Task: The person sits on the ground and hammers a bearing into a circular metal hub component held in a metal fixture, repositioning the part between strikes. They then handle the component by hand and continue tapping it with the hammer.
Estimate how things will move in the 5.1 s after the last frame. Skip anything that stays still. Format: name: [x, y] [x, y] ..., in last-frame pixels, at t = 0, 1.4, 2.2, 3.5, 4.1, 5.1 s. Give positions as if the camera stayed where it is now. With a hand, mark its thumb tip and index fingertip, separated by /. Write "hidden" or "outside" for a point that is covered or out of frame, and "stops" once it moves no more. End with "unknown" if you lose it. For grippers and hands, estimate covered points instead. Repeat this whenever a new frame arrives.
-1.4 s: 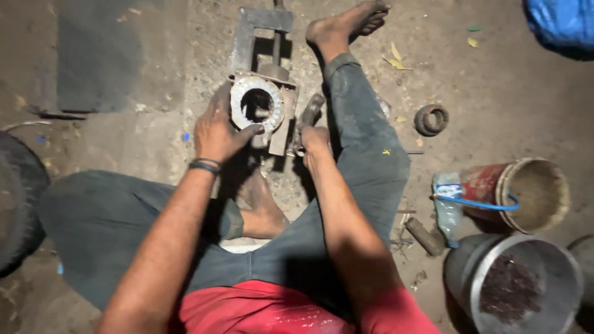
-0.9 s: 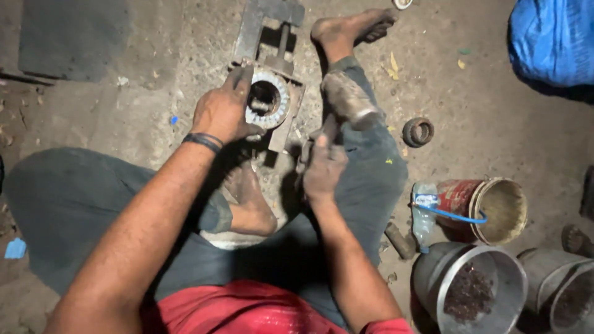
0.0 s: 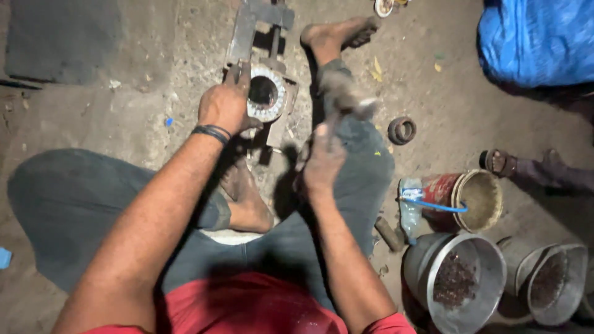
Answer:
steel sledge hammer: [338, 108] [303, 91] [297, 94] [323, 100] [334, 86] [384, 103]
circular metal hub component: [263, 93] [258, 91] [252, 84] [253, 92] [261, 83] [255, 89]
left hand: [257, 126]/[243, 61] [251, 123]/[238, 60] [243, 112]/[232, 52] [233, 82]/[241, 67] [276, 99]/[282, 85] [302, 119]/[315, 99]
right hand: [321, 132]/[312, 146] [292, 108]/[297, 111] [285, 107]/[285, 121] [316, 101]/[307, 108] [322, 87]/[314, 105] [354, 114]/[350, 128]

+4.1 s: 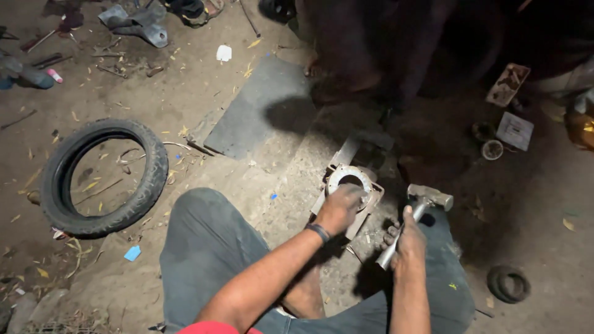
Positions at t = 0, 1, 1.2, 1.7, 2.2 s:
steel sledge hammer: [420, 209] [466, 237] [446, 235] [411, 228] [430, 235]
left hand: [359, 202]/[367, 193] [379, 228]/[395, 214] [384, 221]/[397, 205] [382, 214]/[392, 198] [380, 217]/[393, 204]
right hand: [407, 206]/[396, 220] [429, 237]/[423, 250] [424, 240]/[417, 247] [399, 241]/[404, 249] [408, 239]/[407, 248]

